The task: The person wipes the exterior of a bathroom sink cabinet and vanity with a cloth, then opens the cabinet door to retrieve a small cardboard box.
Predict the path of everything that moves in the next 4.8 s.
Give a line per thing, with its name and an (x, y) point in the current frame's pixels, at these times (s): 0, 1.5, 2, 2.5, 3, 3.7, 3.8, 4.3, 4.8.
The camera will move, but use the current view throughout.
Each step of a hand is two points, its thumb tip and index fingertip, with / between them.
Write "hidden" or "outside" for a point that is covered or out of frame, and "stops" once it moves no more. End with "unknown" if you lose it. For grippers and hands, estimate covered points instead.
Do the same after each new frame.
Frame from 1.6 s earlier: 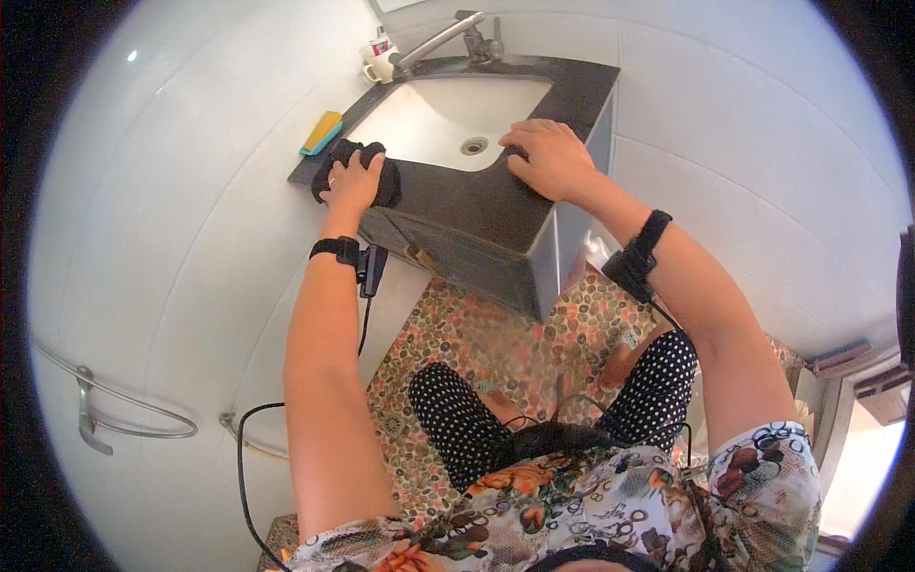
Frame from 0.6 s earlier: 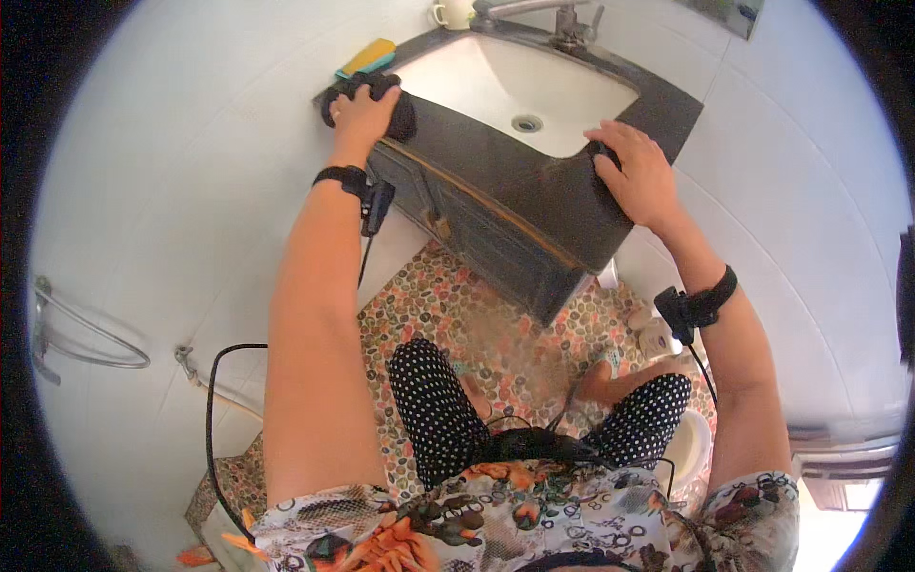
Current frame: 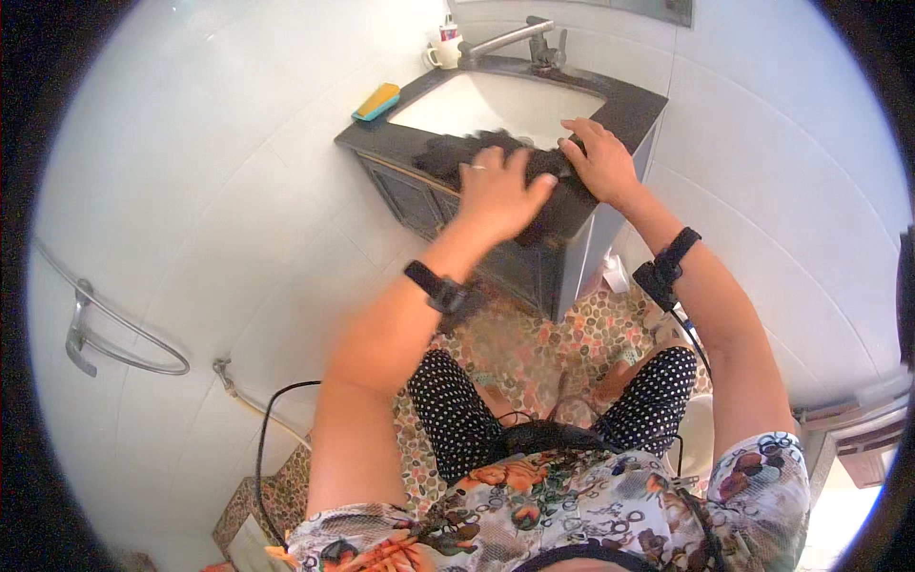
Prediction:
black cleaning cloth: (493, 169) (662, 141) (565, 195) (564, 192) (575, 198) (589, 285) (590, 276) (585, 290) (582, 253)
left hand: (549, 176)/(521, 148) (514, 226)/(502, 198) (486, 189)/(476, 174) (519, 188)/(508, 162) (526, 193)/(510, 159) (524, 186)/(512, 160) (522, 187)/(511, 162) (537, 193)/(521, 171) (526, 190)/(515, 168)
right hand: (566, 140)/(569, 123) (648, 129)/(651, 110) (549, 207)/(552, 189) (566, 228)/(586, 185) (574, 245)/(605, 207) (604, 271)/(610, 268) (604, 263)/(610, 257) (578, 276)/(589, 271) (578, 246)/(590, 230)

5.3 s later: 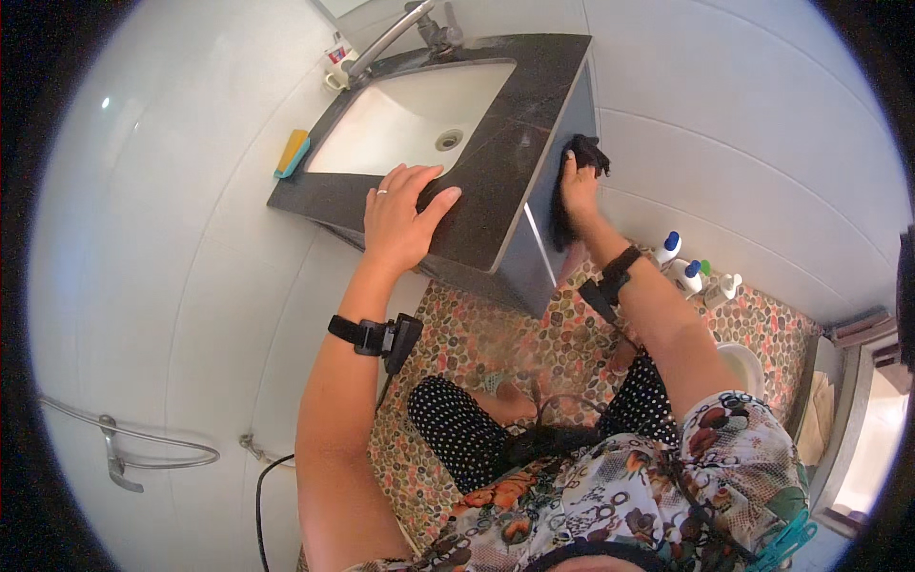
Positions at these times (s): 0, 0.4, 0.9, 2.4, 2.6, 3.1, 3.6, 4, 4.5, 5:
black cleaning cloth: (575, 179) (549, 239) (554, 165) (532, 276) (549, 232) (542, 218) (544, 266) (553, 144) (579, 107) (562, 245)
left hand: (453, 190)/(436, 169) (450, 188)/(434, 169) (446, 194)/(431, 171) (408, 209)/(394, 187) (441, 184)/(425, 165) (435, 194)/(419, 173) (441, 187)/(426, 165) (430, 195)/(418, 172) (425, 203)/(417, 175) (446, 192)/(436, 165)
right hand: (564, 151)/(570, 161) (540, 219)/(549, 220) (530, 180)/(538, 171) (526, 236)/(525, 247) (540, 210)/(547, 211) (555, 176)/(561, 179) (534, 232)/(538, 231) (541, 125)/(553, 125) (570, 98)/(577, 85) (588, 195)/(591, 209)

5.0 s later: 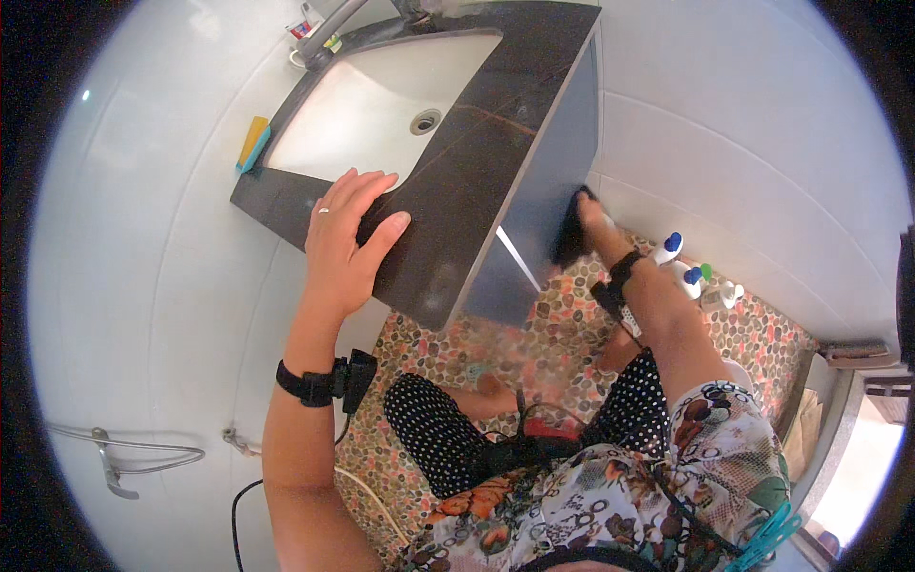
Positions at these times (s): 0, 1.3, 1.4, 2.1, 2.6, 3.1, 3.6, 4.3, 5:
black cleaning cloth: (573, 229) (541, 311) (531, 313) (530, 285) (407, 227) (575, 304) (496, 265) (596, 305) (500, 268)
left hand: (431, 202)/(422, 163) (527, 292)/(512, 250) (519, 285)/(516, 255) (517, 265)/(464, 246) (411, 215)/(374, 214) (564, 292)/(517, 267) (482, 251)/(441, 241) (574, 296)/(544, 271) (508, 262)/(481, 248)
right hand: (607, 180)/(608, 193) (509, 292)/(533, 292) (515, 311)/(553, 295) (511, 215)/(510, 173) (505, 240)/(504, 191) (532, 228)/(532, 186) (531, 252)/(534, 208) (541, 237)/(546, 195) (533, 249)/(537, 209)

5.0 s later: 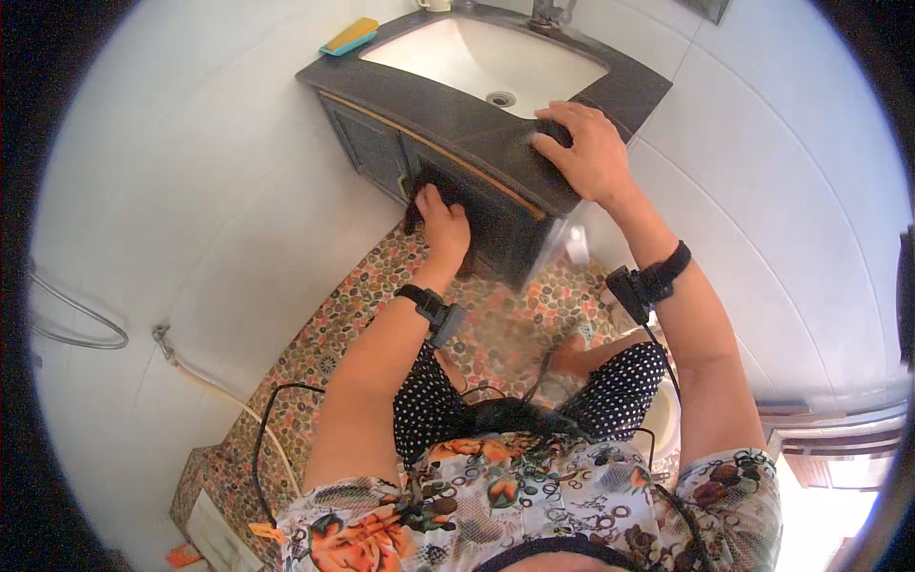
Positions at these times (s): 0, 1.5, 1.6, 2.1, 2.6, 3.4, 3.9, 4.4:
black cleaning cloth: (440, 203) (498, 241) (488, 238) (477, 274) (495, 237) (472, 241) (456, 230) (474, 269)
left hand: (452, 199)/(430, 179) (485, 210)/(465, 192) (471, 212)/(449, 196) (473, 257)/(460, 251) (487, 225)/(468, 201) (465, 217)/(450, 209) (456, 219)/(435, 203) (480, 262)/(458, 245)

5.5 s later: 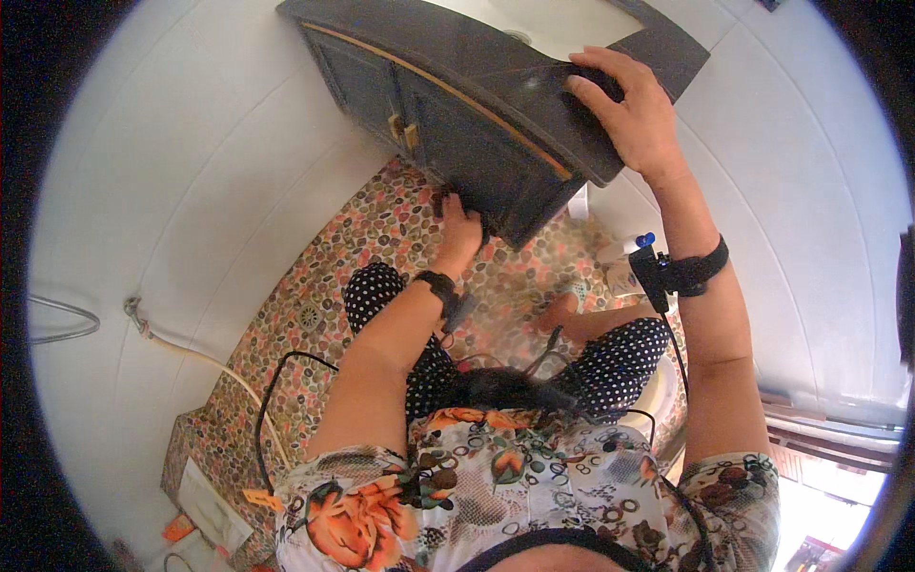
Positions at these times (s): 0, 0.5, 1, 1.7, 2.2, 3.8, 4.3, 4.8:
black cleaning cloth: (460, 212) (480, 228) (451, 199) (456, 213) (485, 223) (490, 189) (477, 232) (500, 222)
left hand: (468, 207)/(450, 187) (483, 227)/(466, 203) (464, 202)/(446, 181) (433, 200)/(423, 192) (472, 201)/(457, 192) (493, 176)/(482, 161) (481, 212)/(467, 204) (500, 215)/(493, 201)
right hand: (576, 77)/(582, 55) (565, 74)/(569, 53) (583, 75)/(587, 52) (561, 70)/(564, 51) (586, 75)/(591, 55) (574, 67)/(577, 47) (575, 54)/(572, 35) (588, 63)/(589, 45)

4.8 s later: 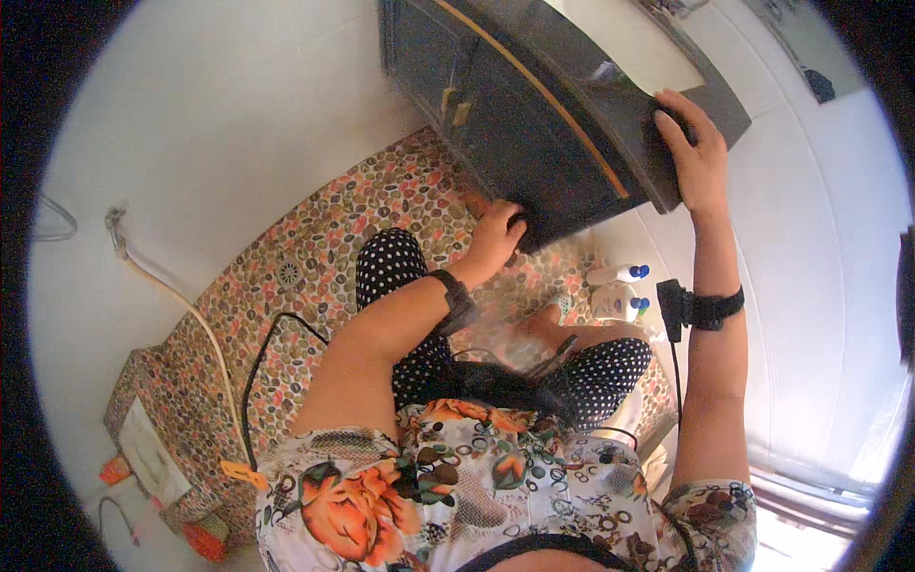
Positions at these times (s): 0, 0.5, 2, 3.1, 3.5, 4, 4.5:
black cleaning cloth: (518, 226) (525, 238) (470, 187) (458, 116) (434, 143) (448, 115) (467, 184)
left hand: (520, 219)/(515, 204) (528, 232)/(525, 213) (471, 172)/(457, 148) (468, 109)/(457, 97) (473, 132)/(474, 122) (424, 89)/(414, 83) (464, 160)/(452, 148)
right hand: (661, 111)/(664, 94) (665, 117)/(666, 100) (676, 120)/(673, 101) stops

